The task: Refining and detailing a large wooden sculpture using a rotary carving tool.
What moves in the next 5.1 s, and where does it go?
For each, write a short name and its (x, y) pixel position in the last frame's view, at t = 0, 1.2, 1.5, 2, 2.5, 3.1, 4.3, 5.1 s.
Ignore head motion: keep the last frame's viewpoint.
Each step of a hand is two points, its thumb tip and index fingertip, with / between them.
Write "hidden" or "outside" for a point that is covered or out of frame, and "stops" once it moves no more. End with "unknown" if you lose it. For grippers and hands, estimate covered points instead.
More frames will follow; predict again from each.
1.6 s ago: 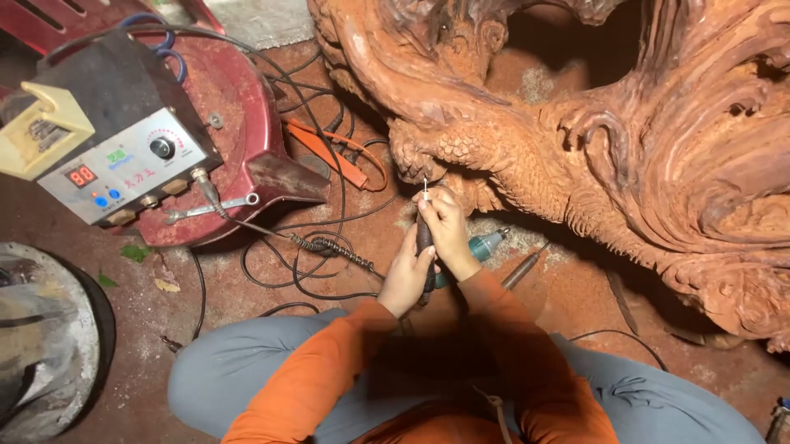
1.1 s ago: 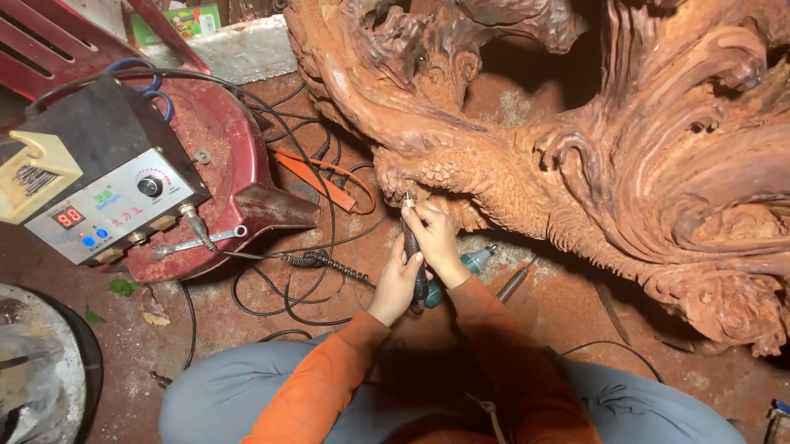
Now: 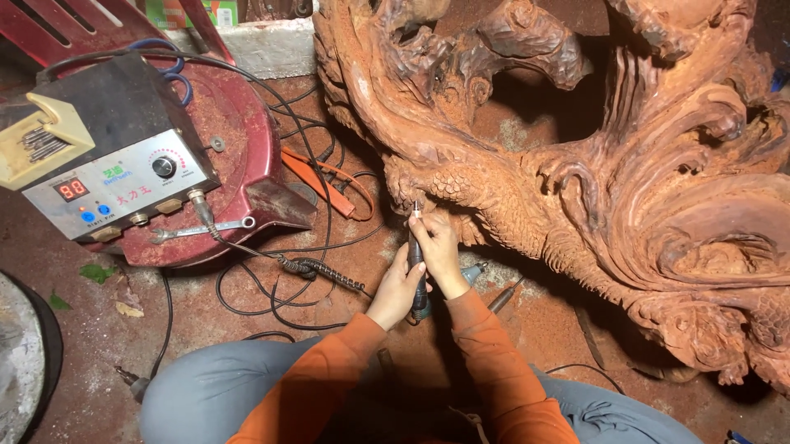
black rotary carving handpiece: (416, 255) (417, 256) (423, 253) (443, 253) (438, 253) (439, 255) (435, 248) (463, 229)
left hand: (419, 264)/(412, 243) (421, 265)/(416, 244) (428, 261)/(420, 241) (456, 258)/(444, 240) (446, 259)/(434, 240) (447, 262)/(434, 242) (440, 256)/(429, 233) (476, 252)/(459, 222)
right hand: (412, 219)/(410, 232) (411, 218)/(408, 229) (416, 214)/(409, 221) (431, 208)/(421, 216) (427, 213)/(418, 219) (431, 213)/(418, 218) (426, 205)/(421, 223) (434, 201)/(454, 216)

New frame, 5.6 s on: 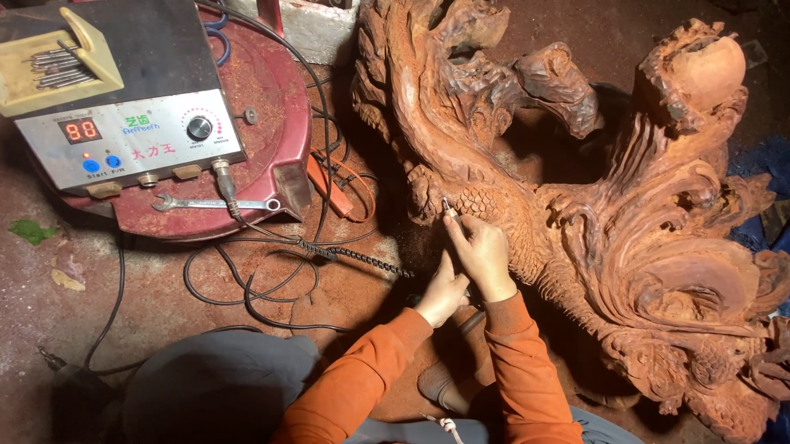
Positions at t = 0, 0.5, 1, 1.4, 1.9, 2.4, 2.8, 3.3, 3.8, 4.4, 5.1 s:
black rotary carving handpiece: (462, 252) (463, 252) (461, 253) (461, 252) (461, 252) (461, 253) (463, 257) (464, 255) (471, 261) (396, 236) (390, 202)
left hand: (465, 276)/(451, 249) (461, 279)/(452, 252) (464, 279)/(454, 250) (465, 277)/(452, 247) (465, 277)/(455, 250) (463, 281)/(452, 253) (466, 283)/(451, 253) (468, 281)/(452, 250) (474, 278)/(454, 248) (409, 254)/(404, 227) (385, 214)/(393, 190)
right hand: (447, 220)/(459, 238) (448, 220)/(460, 239) (447, 221)/(460, 241) (445, 220)/(458, 240) (447, 219)/(460, 241) (447, 220)/(460, 244) (450, 223)/(464, 246) (450, 222)/(463, 246) (471, 221)/(468, 244) (421, 216)/(401, 223) (426, 190)/(410, 180)

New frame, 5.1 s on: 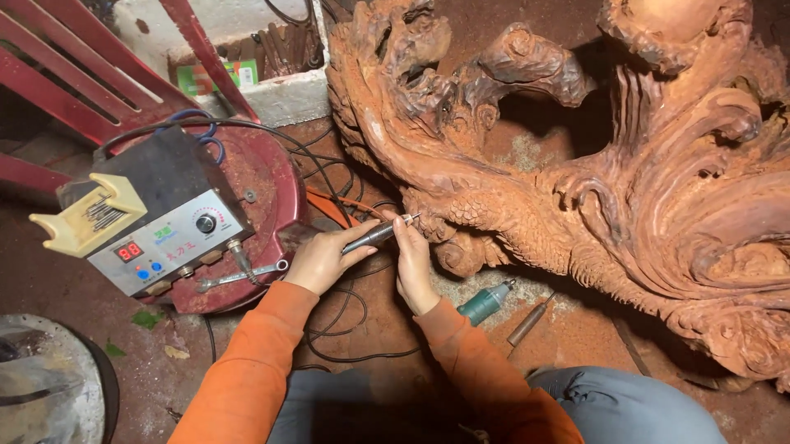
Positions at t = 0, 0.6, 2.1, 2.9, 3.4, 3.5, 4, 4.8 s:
black rotary carving handpiece: (369, 238) (367, 237) (371, 229) (367, 231) (363, 232) (364, 235) (366, 234) (381, 264)
left hand: (366, 252)/(371, 225) (364, 250)/(370, 224) (370, 242)/(377, 215) (364, 245)/(371, 218) (362, 246)/(366, 220) (363, 247)/(367, 221) (366, 247)/(370, 220) (383, 280)/(382, 249)
right hand: (399, 217)/(386, 210) (394, 219)/(387, 207) (399, 213)/(388, 202) (398, 213)/(381, 210) (392, 217)/(379, 215) (391, 219)/(381, 211) (397, 217)/(391, 203) (394, 238)/(378, 234)

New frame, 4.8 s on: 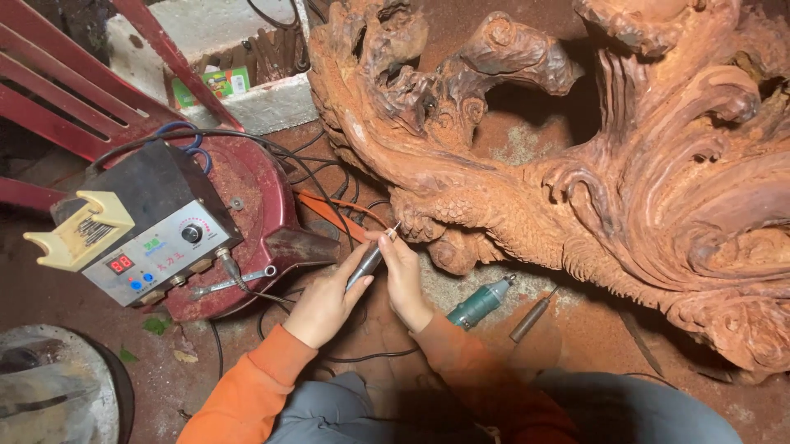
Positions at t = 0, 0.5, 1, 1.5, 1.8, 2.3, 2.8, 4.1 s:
right hand: (379, 237)/(364, 235) (381, 242)/(377, 244) (380, 239)/(376, 238) (380, 237)/(377, 240) (382, 237)/(376, 241) (387, 235)/(380, 239) (385, 238)/(379, 240) (386, 243)/(381, 249)

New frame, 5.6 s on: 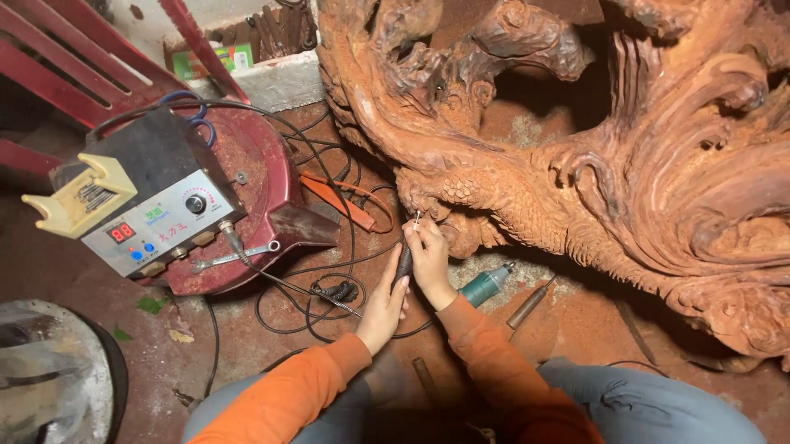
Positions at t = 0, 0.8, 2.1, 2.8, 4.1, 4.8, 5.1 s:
black rotary carving handpiece: (405, 261) (412, 270) (414, 292) (423, 284) (418, 279) stops
left hand: (402, 280)/(398, 249) (411, 293)/(405, 254) (389, 318)/(387, 269) (428, 301)/(410, 256) stops
right hand: (407, 229)/(401, 235) (425, 228)/(404, 247) (419, 248)/(407, 255) (416, 246)/(418, 257) (414, 244)/(415, 257) stops

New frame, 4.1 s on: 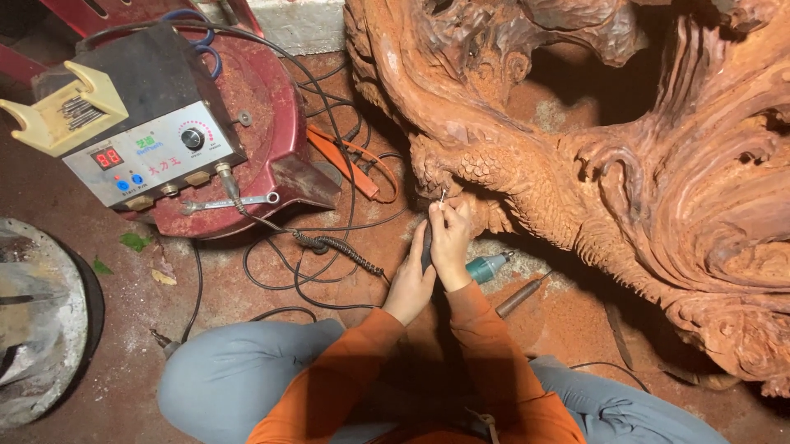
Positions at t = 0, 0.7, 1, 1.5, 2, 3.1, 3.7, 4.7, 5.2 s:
black rotary carving handpiece: (430, 243) (428, 242) (429, 241) (436, 242) (435, 242) (435, 242) (436, 241) (458, 243) (473, 229)
left hand: (434, 267)/(424, 219) (434, 266)/(425, 218) (437, 261)/(425, 213) (442, 264)/(432, 218) (442, 265)/(430, 218) (440, 258)/(426, 213) (441, 258)/(424, 217) (469, 258)/(444, 220) (471, 257)/(456, 222)
right hand: (431, 206)/(430, 221) (430, 205)/(431, 220) (429, 201)/(429, 215) (437, 203)/(435, 221) (435, 201)/(433, 215) (435, 197)/(433, 214) (435, 198)/(432, 213) (448, 196)/(443, 210) (456, 188)/(462, 204)

